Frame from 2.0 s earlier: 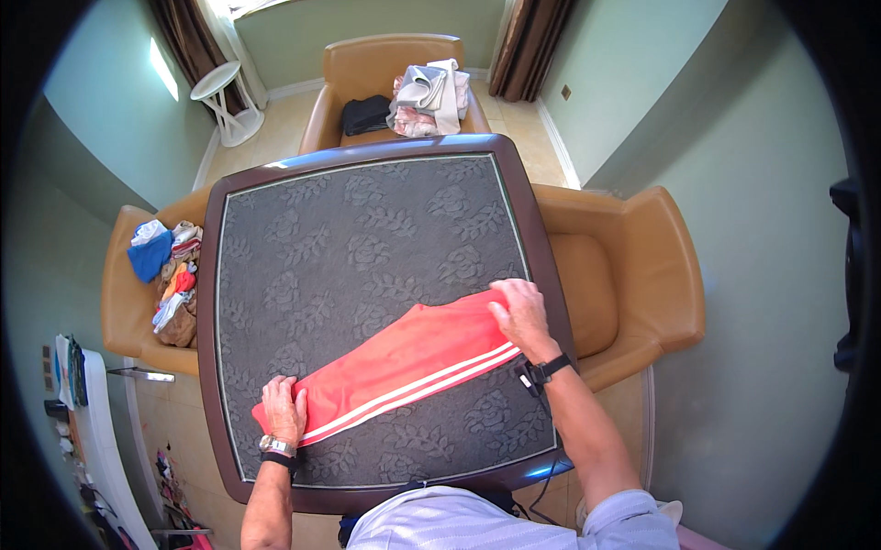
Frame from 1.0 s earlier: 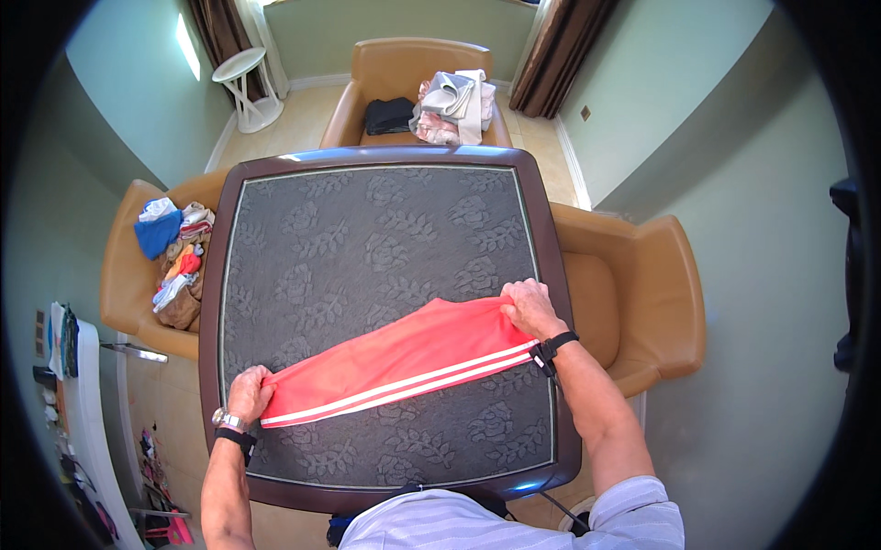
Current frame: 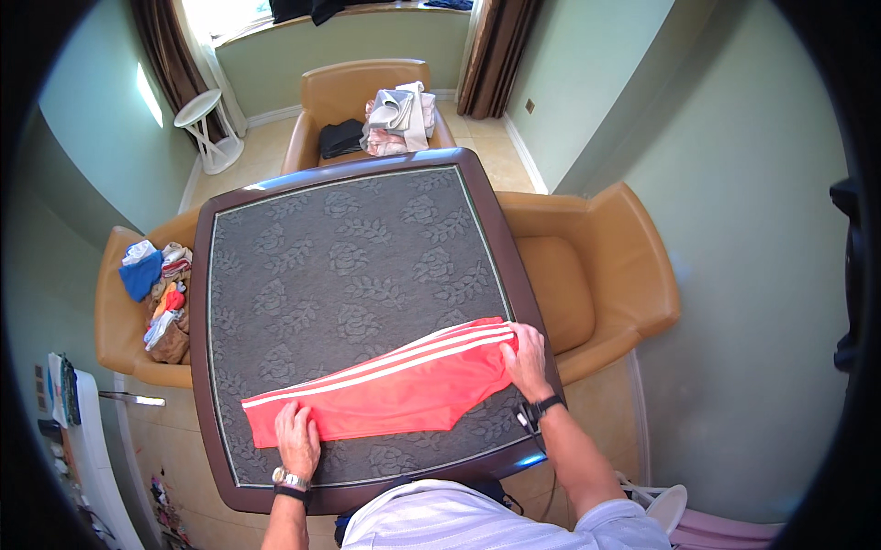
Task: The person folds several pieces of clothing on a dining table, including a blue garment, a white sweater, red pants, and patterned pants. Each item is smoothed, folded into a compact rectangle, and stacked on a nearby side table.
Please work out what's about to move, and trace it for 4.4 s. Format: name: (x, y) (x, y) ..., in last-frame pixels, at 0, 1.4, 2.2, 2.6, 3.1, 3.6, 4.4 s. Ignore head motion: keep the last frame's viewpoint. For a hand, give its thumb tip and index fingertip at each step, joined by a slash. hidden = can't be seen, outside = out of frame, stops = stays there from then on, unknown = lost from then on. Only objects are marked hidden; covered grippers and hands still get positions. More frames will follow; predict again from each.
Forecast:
red pants with white stripes: (392, 390) (386, 398) (380, 395) (343, 410) (328, 418) (329, 416) (321, 418)
left hand: (309, 426)/(304, 410) (386, 421)/(380, 398) (410, 407)/(402, 383) (348, 401)/(357, 382) (285, 416)/(286, 403) (274, 414)/(275, 402) (335, 422)/(324, 395)
right hand: (504, 345)/(509, 331) (493, 336)/(509, 320) (474, 338)/(477, 319) (348, 417)/(344, 384) (375, 425)/(372, 409) (375, 427)/(374, 413) (344, 414)/(337, 387)

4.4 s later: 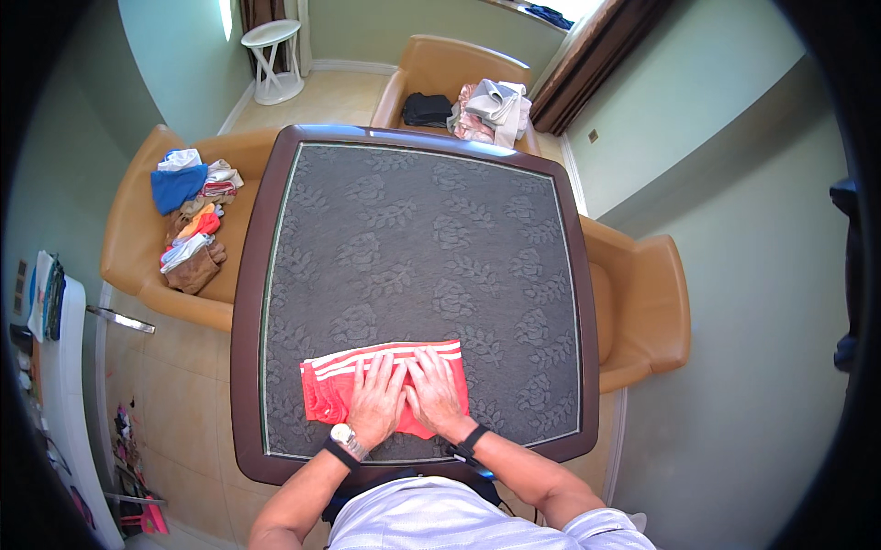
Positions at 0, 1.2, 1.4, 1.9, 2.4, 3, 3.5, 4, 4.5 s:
red pants with white stripes: (385, 389) (383, 383) (385, 379) (402, 366) (394, 374) (395, 374) (397, 377) (392, 375) (388, 373)
left hand: (400, 395)/(399, 366) (323, 367)/(304, 360) (323, 367)/(306, 362) (320, 404)/(319, 393) (339, 419)/(337, 399) (339, 411)/(336, 404) (338, 426)/(328, 413) (334, 396)/(325, 394) (325, 388)/(321, 384)
right hand: (408, 388)/(412, 360) (438, 349)/(449, 340) (442, 344)/(448, 338) (486, 379)/(484, 366) (462, 394)/(459, 379) (464, 384)/(465, 378) (466, 396)/(472, 380) (456, 377)/(467, 369) (449, 370)/(454, 361)

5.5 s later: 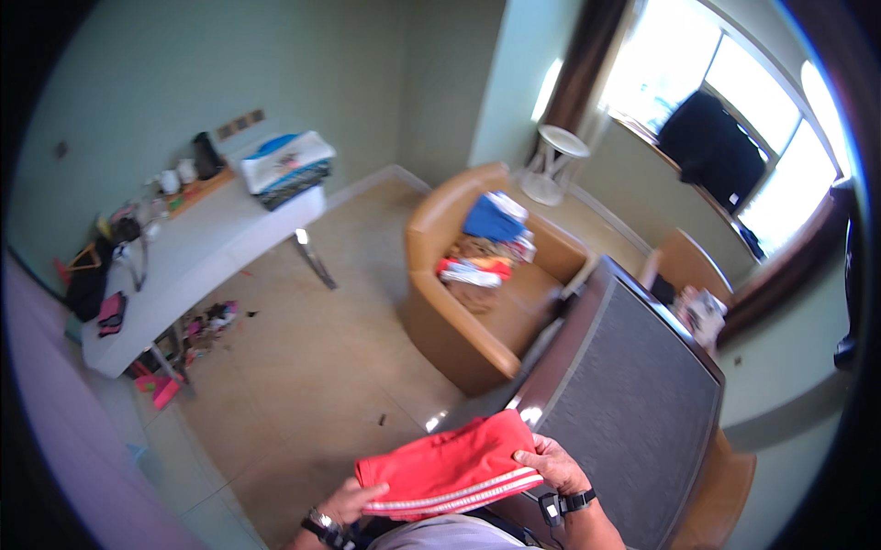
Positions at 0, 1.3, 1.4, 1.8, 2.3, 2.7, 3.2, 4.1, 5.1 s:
red pants with white stripes: (447, 467) (274, 193) (272, 179) (275, 151) (285, 171) (288, 177) (288, 154) stops
left hand: (388, 486)/(396, 473) (228, 215)/(235, 214) (227, 199)/(234, 199) (234, 167)/(241, 170) (246, 186)/(251, 188) (249, 193)/(253, 198) (265, 179)/(260, 164) (260, 199)/(246, 185) (281, 181)/(280, 164)
right hand: (516, 453)/(510, 448) (327, 177)/(322, 177) (322, 163)/(319, 164) (323, 138)/(322, 138) (331, 159)/(335, 163) (335, 165)/(339, 169) (298, 159)/(299, 144) (321, 162)/(331, 156) (258, 131)/(261, 131)

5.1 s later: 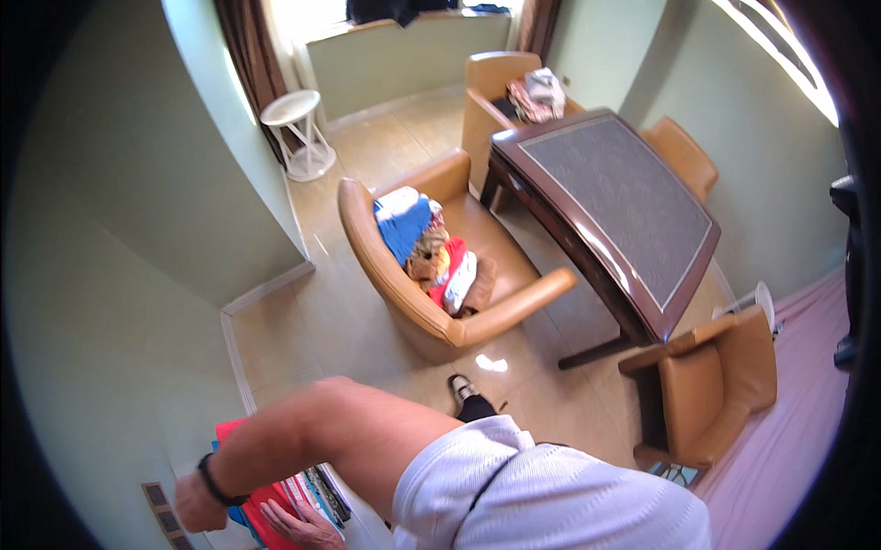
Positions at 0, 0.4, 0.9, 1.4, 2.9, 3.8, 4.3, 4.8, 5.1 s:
light blue patterned pants: (461, 280) (461, 280) (461, 280) (441, 298) (438, 244) (635, 152) (681, 204) (648, 201) (648, 201)
left hand: (303, 499)/(272, 496) (367, 448)/(338, 436) (470, 325)/(467, 321) (433, 322)/(428, 324) (388, 198)/(390, 205) (623, 148)/(622, 150) (674, 164)/(671, 166) (604, 212)/(602, 213) (617, 269)/(615, 270)
right hand: (212, 522)/(210, 516) (303, 357)/(302, 352) (593, 432)/(593, 433) (595, 447)/(595, 449) (612, 411)/(610, 410) (638, 402)/(636, 404) (671, 347)/(669, 354) (671, 290)/(666, 288) (668, 248)/(667, 241)

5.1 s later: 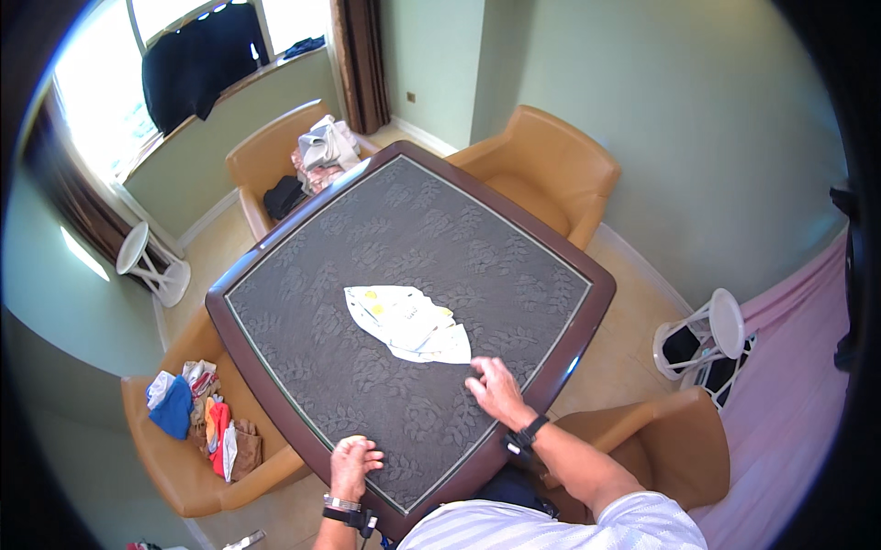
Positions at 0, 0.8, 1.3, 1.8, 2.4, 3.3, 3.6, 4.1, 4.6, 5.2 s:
light blue patterned pants: (407, 324) (425, 245) (509, 218) (528, 234) (418, 158) (391, 272) (393, 265) (394, 265) (391, 274) (400, 265)
left hand: (361, 440)/(362, 439) (427, 407)/(428, 407) (438, 359)/(426, 351) (425, 312)/(410, 304) (173, 282)/(170, 287) (416, 448)/(387, 449) (440, 408)/(415, 399) (403, 392)/(406, 398) (430, 427)/(436, 426) (472, 410)/(464, 415)
right hand: (468, 382)/(474, 366) (435, 192)/(434, 187) (538, 132)/(542, 124) (609, 128)/(609, 119) (518, 61)/(515, 61) (551, 268)/(552, 261) (544, 278)/(543, 260) (536, 254)/(535, 255) (552, 284)/(552, 288) (530, 334)/(530, 330)

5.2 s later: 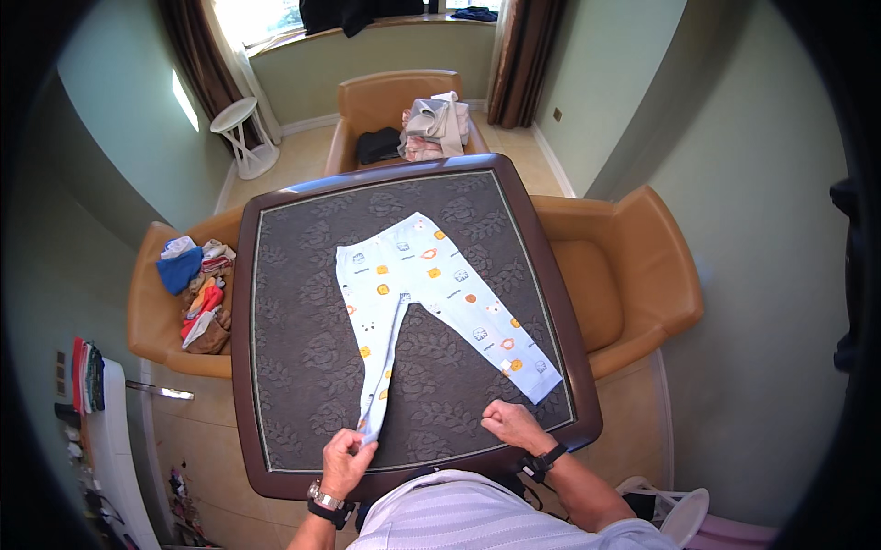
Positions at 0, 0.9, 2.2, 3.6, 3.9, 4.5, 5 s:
light blue patterned pants: (403, 283) (410, 287) (410, 306) (413, 317) (412, 314) (414, 319) (417, 312)
left hand: (373, 445)/(364, 444) (437, 454)/(430, 448) (445, 434)/(439, 441) (408, 310)/(405, 318) (414, 313)/(410, 320) (421, 314)/(417, 321) (424, 305)/(422, 313)
right hand: (483, 421)/(488, 417) (516, 382)/(520, 371) (460, 435)/(461, 428) (450, 324)/(451, 321) (395, 258)/(398, 249) (393, 258)/(394, 254) (369, 235)/(373, 237)

